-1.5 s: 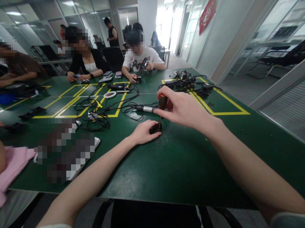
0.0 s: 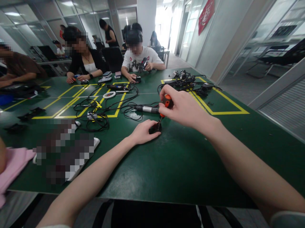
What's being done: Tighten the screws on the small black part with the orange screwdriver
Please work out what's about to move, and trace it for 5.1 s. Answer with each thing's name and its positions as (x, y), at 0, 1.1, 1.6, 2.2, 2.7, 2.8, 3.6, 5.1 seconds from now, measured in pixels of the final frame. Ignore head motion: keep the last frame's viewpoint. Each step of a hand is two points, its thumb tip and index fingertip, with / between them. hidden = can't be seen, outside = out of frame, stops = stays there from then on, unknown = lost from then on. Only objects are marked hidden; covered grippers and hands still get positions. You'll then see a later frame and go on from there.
orange and black screwdriver: (165, 106) (162, 106) (160, 109) (166, 107) stops
right hand: (160, 106)/(159, 102) (156, 107)/(154, 98) (152, 104)/(146, 94) (164, 95)/(164, 101) (163, 90)/(161, 102) (161, 94)/(162, 102) (160, 92)/(162, 102) (163, 89)/(163, 106)

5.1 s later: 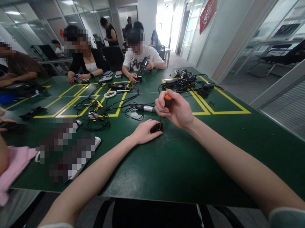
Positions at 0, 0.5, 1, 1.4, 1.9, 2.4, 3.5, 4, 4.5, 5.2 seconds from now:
right hand: (165, 88)/(164, 106) (163, 89)/(165, 107) (163, 87)/(165, 104) (165, 90)/(165, 101) (168, 88)/(163, 103) (169, 86)/(164, 107) (171, 82)/(165, 100) (170, 84)/(163, 103) (171, 83)/(163, 105) (167, 86)/(163, 106)

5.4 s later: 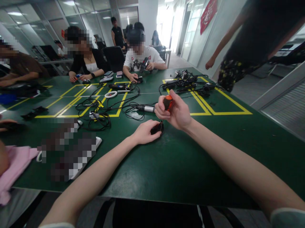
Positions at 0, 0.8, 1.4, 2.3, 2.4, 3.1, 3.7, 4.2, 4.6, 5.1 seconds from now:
right hand: (170, 83)/(164, 110) (171, 83)/(164, 107) (171, 83)/(164, 109) (178, 85)/(166, 109) (170, 89)/(165, 107) (172, 88)/(164, 113) (172, 93)/(163, 110) (169, 94)/(161, 111) (164, 99)/(158, 114) (165, 95)/(159, 114)

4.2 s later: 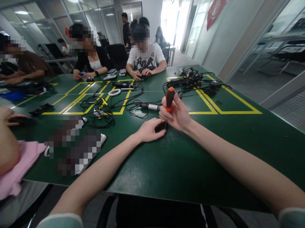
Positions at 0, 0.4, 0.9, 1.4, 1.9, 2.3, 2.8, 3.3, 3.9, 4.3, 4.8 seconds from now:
right hand: (175, 92)/(166, 109) (170, 97)/(163, 112) (171, 93)/(164, 113) (173, 93)/(164, 115) (171, 95)/(161, 110) (171, 95)/(162, 110) (166, 98)/(161, 111) (168, 95)/(162, 112) (172, 94)/(162, 113) (169, 94)/(162, 113) (169, 95)/(161, 113)

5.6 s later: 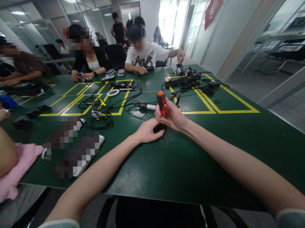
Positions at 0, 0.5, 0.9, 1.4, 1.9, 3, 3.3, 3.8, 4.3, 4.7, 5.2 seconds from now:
orange and black screwdriver: (162, 108) (164, 108) (160, 107) (161, 110) (160, 112) (164, 105) (165, 105) (168, 103) (175, 100) (177, 98) (173, 99)
left hand: (162, 131)/(164, 126) (162, 131)/(165, 126) (163, 131)/(164, 126) (163, 132)/(163, 129) (165, 133)/(161, 131) (164, 131)/(163, 128) (162, 133)/(162, 129) (165, 133)/(160, 131) (163, 128)/(156, 130) (156, 126)/(153, 130) (154, 124)/(152, 131)
right hand: (163, 96)/(159, 115) (165, 95)/(160, 116) (158, 110)/(157, 112) (157, 117)/(158, 116) (155, 123)/(157, 119) (155, 113)/(159, 112) (160, 113)/(153, 93) (162, 101)/(159, 87) (170, 90)/(173, 86) (172, 86)/(178, 84) (170, 86)/(175, 84)

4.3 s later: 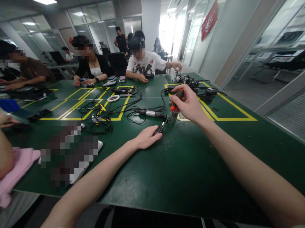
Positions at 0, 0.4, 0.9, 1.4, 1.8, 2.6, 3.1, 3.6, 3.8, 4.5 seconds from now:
orange and black screwdriver: (173, 107) (175, 105) (171, 106) (171, 107) (170, 109) (169, 111) (169, 111) (174, 109) (179, 104) (183, 138)
left hand: (162, 134)/(155, 136) (155, 133)/(152, 136) (153, 130)/(151, 137) (154, 129)/(151, 137) (155, 129)/(151, 136) (156, 131)/(151, 136) (158, 130)/(150, 136) (156, 127)/(150, 134) (158, 124)/(152, 132) (165, 141)/(160, 135)
right hand: (168, 97)/(172, 94) (171, 94)/(176, 92) (168, 94)/(173, 92) (167, 94)/(171, 93) (166, 97)/(167, 94) (164, 102)/(164, 97) (165, 102)/(165, 98) (169, 98)/(168, 95) (175, 98)/(174, 97) (176, 145)/(178, 144)

